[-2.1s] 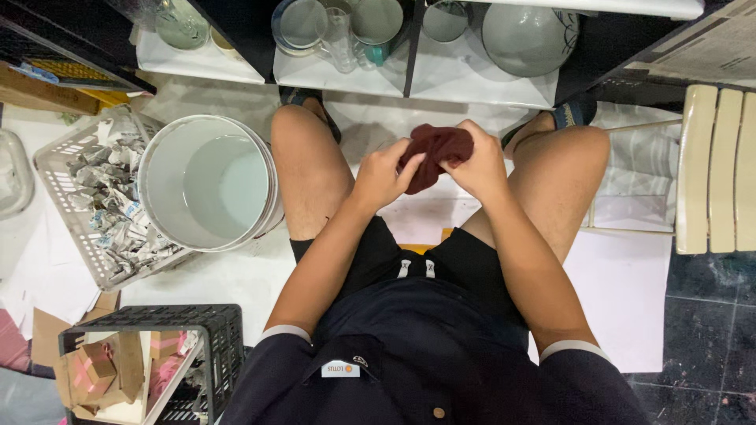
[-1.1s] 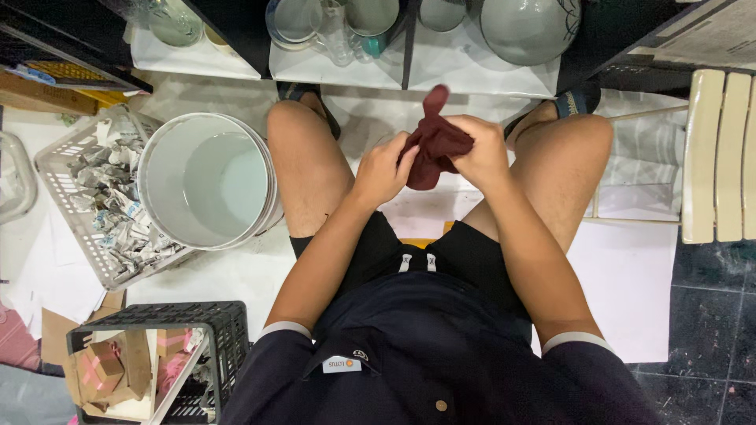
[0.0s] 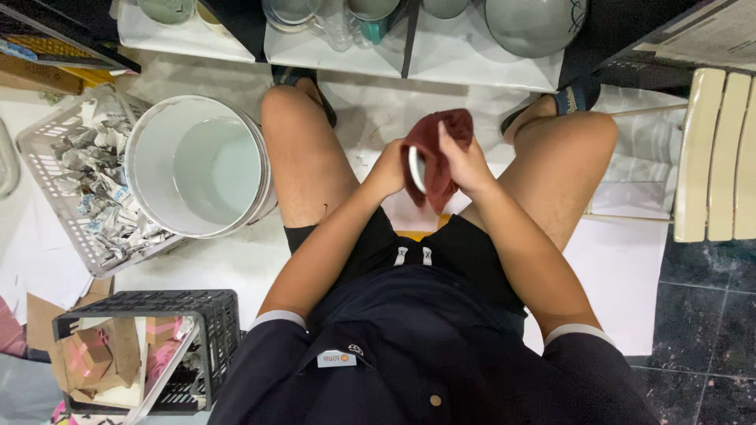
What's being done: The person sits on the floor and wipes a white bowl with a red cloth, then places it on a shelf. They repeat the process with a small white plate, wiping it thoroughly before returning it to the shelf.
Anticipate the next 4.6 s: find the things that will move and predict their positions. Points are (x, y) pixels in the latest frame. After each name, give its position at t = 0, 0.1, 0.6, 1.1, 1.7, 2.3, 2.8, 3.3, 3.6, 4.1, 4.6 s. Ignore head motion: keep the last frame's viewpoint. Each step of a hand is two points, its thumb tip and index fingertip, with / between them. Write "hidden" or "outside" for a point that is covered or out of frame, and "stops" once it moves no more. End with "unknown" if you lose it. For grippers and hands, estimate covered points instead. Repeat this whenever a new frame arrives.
dark red cloth: (441, 153) (452, 144) (456, 121) (481, 129) (474, 132) (466, 135) (422, 169) (426, 159) (451, 151) (455, 165) (447, 146)
small white bowl: (417, 169) (434, 164) (425, 119) (443, 27) (446, 13) outside stops
left hand: (423, 153)/(429, 144) (414, 142)/(419, 132) (418, 146)/(427, 154) (433, 55)/(442, 71) (430, 49)/(439, 51) (448, 133)/(449, 113) (407, 134)/(398, 142) (393, 60)/(386, 88) (373, 22)/(375, 58) (366, 25)/(370, 52) (360, 31)/(369, 52)
right hand: (444, 125)/(433, 124) (459, 120)/(441, 123) (478, 116)/(474, 114) (494, 129)/(495, 112) (481, 130)/(477, 121) (473, 142)/(457, 123) (470, 128)/(466, 142) (432, 161)/(419, 148) (455, 131)/(441, 119) (472, 152)/(455, 147) (473, 147)/(449, 149)

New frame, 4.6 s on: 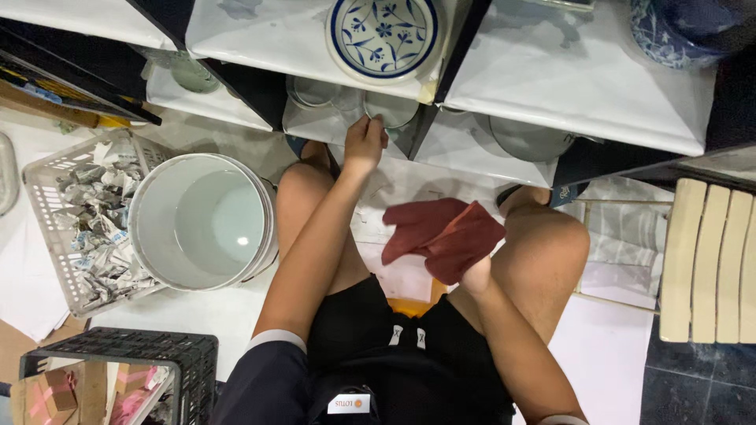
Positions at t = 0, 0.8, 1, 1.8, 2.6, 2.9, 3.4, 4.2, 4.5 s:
dark red cloth: (446, 236) (356, 317) (339, 325) (435, 246) (437, 240) (440, 238) (425, 208) (445, 238) (443, 236)
small white dish with blue pattern: (391, 109) (160, 259) (145, 273) (386, 228) hidden hidden hidden (438, 243) (444, 243)
left hand: (378, 118)/(383, 135) (196, 250)/(195, 259) (191, 261)/(183, 267) (406, 218)/(407, 208) (417, 204)/(412, 206) (410, 207)/(414, 200) (404, 205)/(401, 180) (426, 221)/(434, 200) (421, 219)/(434, 200)
right hand: (471, 243)/(448, 238) (336, 348)/(323, 322) (306, 347)/(304, 315) (410, 248)/(405, 223) (465, 213)/(421, 206) (470, 208)/(433, 193) (452, 236)/(460, 212) (451, 240)/(460, 222) (474, 224)/(468, 226)

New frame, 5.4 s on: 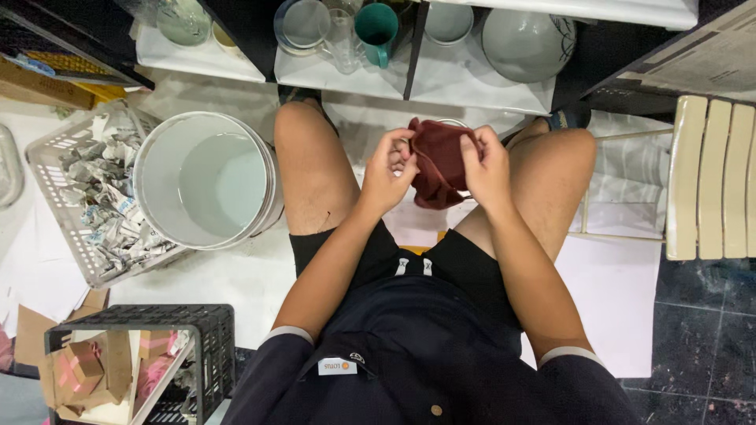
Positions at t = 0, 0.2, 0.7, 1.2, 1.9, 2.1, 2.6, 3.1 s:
dark red cloth: (439, 162) (438, 159) (424, 168) (436, 196) (423, 153) (431, 151) (425, 158) (417, 167)
left hand: (421, 161)/(412, 138) (432, 169)/(410, 159) (377, 125)/(372, 125) (432, 179)/(428, 183) (391, 149)/(413, 148) (398, 150)/(419, 146) (391, 137)/(413, 141) (404, 144)/(417, 143)
right hand: (465, 139)/(469, 148) (469, 136)/(471, 147) (461, 148)/(458, 155) (443, 157)/(463, 164) (446, 153)/(444, 138) (457, 144)/(447, 134) (444, 155)/(427, 147) (431, 156)/(421, 146)

